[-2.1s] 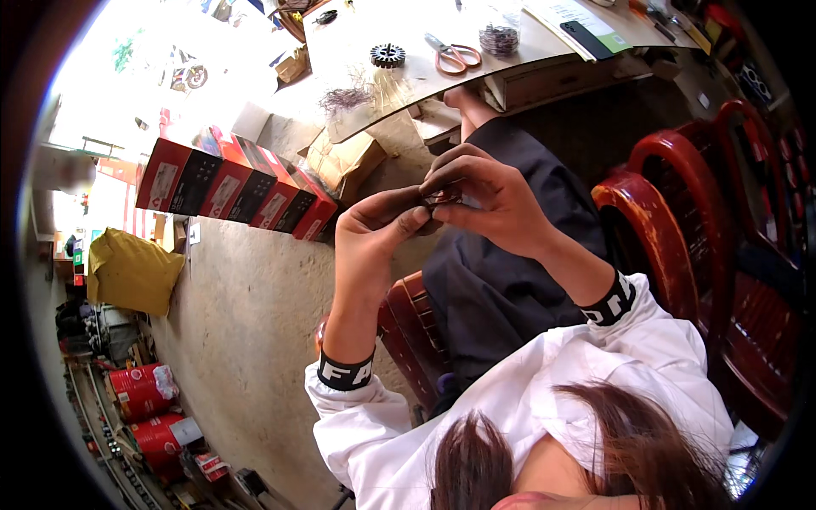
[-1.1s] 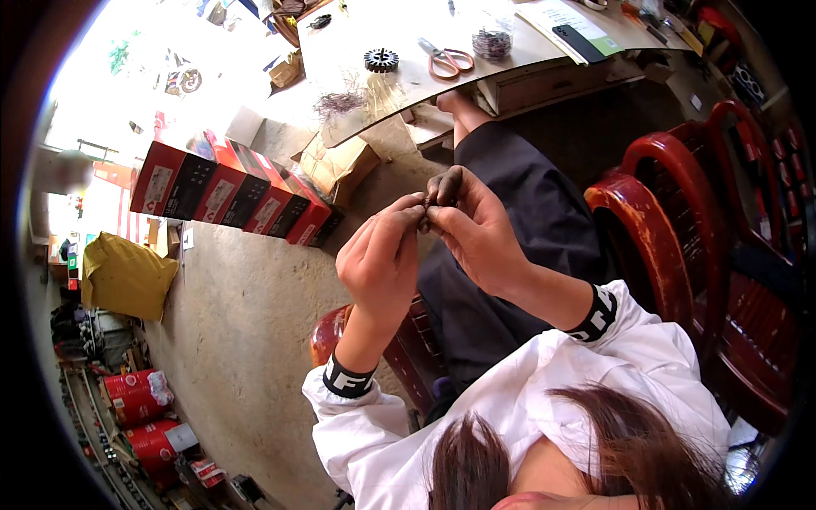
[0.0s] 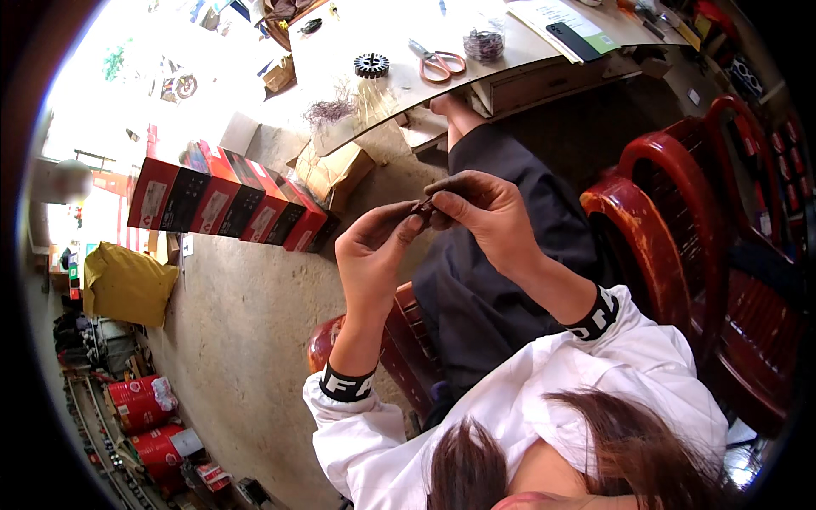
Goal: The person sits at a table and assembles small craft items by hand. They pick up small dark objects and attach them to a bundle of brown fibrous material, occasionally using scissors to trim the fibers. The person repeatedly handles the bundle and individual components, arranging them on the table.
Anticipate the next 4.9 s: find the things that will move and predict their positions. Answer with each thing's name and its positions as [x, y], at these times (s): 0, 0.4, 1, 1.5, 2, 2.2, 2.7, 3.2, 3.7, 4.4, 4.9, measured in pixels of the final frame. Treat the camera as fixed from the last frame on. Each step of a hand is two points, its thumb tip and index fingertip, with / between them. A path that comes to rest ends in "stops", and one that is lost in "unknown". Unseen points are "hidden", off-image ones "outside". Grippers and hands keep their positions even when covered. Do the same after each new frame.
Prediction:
small coil of copper wire: [427, 208] [453, 95] [497, 11] hidden hidden hidden hidden hidden hidden hidden hidden
tangled bundle of brown wire strands: [328, 112] [328, 112] [328, 112] [329, 117] [283, 157] [263, 207] [300, 234] [306, 230] [310, 232] [311, 227] [302, 224]
left hand: [417, 221]/[413, 204] [422, 171]/[417, 155] [386, 184]/[385, 176] [329, 115]/[336, 131] [280, 186]/[284, 180] [278, 240]/[275, 222] [310, 265]/[309, 238] [326, 256]/[310, 235] [336, 256]/[320, 235] [350, 256]/[319, 237] [333, 255]/[296, 242]
right hand: [443, 196]/[432, 190] [465, 91]/[471, 81] [483, 10]/[488, 11] [413, 147]/[414, 147] [420, 153]/[420, 154] [411, 179]/[407, 179] [356, 243]/[343, 226] [368, 237]/[366, 235] [374, 230]/[370, 220] [379, 227]/[375, 217] [403, 205]/[399, 200]

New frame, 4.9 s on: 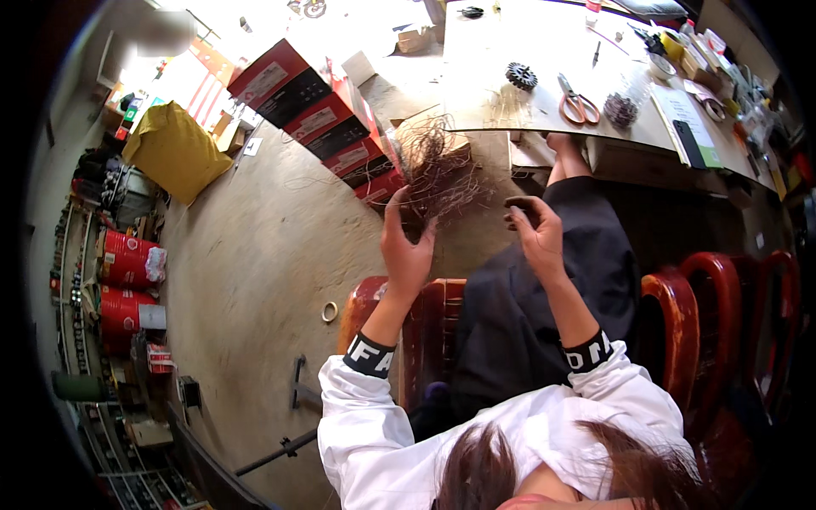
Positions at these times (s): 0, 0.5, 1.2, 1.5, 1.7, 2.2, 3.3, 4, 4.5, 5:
tangled bundle of brown wire strands: [431, 176] [426, 179] [425, 179] [416, 177] [413, 178] [418, 175] [433, 176] [407, 175] [415, 169] [419, 171]
left hand: [432, 219]/[406, 189] [418, 217]/[398, 186] [418, 209]/[403, 187] [412, 206]/[391, 182] [409, 207]/[385, 182] [413, 208]/[389, 182] [412, 206]/[397, 184] [397, 204]/[379, 186] [405, 204]/[387, 184] [406, 205]/[391, 185]
right hand: [512, 209]/[509, 203] [465, 205]/[464, 173] [540, 138]/[524, 136] [527, 146]/[513, 143] [518, 154]/[505, 152] [454, 194]/[461, 180] [446, 206]/[442, 198] [459, 168]/[455, 151] [459, 182]/[460, 181] [452, 195]/[455, 193]

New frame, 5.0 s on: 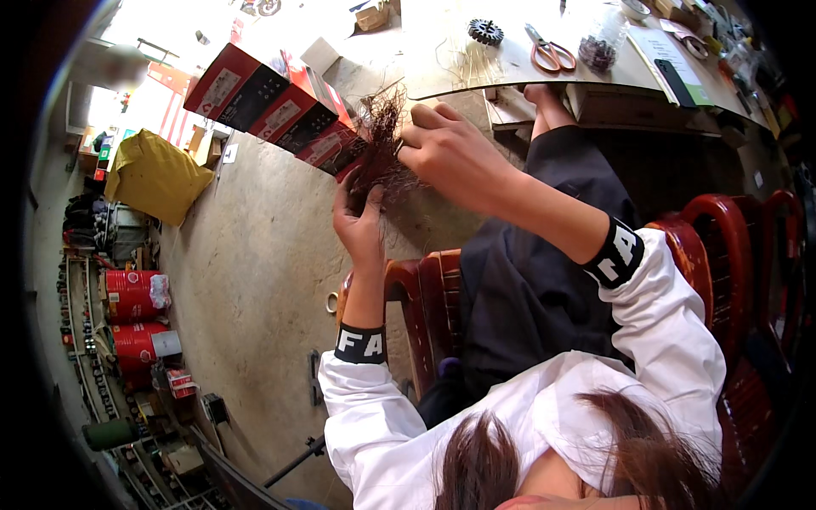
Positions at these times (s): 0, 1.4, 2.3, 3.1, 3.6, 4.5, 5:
tangled bundle of brown wire strands: [380, 149] [419, 175] [406, 154] stops
left hand: [379, 186]/[361, 169] [402, 188]/[407, 177] [382, 190]/[369, 173] [389, 190]/[374, 173] [386, 192]/[368, 175] [386, 196]/[364, 179] [384, 198]/[363, 181]
right hand: [422, 167]/[424, 165] [452, 175]/[441, 171] [473, 168]/[468, 161] [451, 165]/[439, 151] [450, 168]/[437, 155] [453, 203]/[458, 191] [444, 206]/[447, 198]

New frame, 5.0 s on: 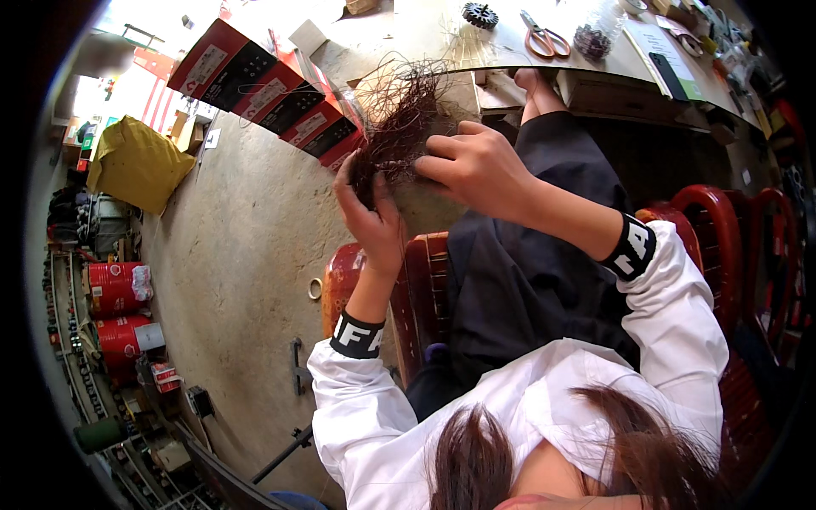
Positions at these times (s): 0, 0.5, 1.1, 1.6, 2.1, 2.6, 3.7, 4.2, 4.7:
tangled bundle of brown wire strands: [395, 131] [399, 133] [404, 133] [406, 135] [407, 134] [407, 135] [385, 151] [385, 147] [384, 143]
left hand: [375, 174]/[352, 156] [375, 173]/[356, 154] [377, 176]/[357, 158] [375, 173]/[358, 155] [378, 174]/[364, 155] [381, 173]/[365, 155] [383, 171]/[361, 163] [395, 172]/[361, 161] [394, 171]/[361, 157]
right hand: [438, 183]/[442, 174] [444, 190]/[443, 175] [440, 170]/[446, 151] [449, 160]/[454, 146] [449, 161]/[451, 144] [448, 159]/[453, 142] [421, 191]/[417, 176] [415, 169]/[422, 159] [411, 166]/[421, 158]

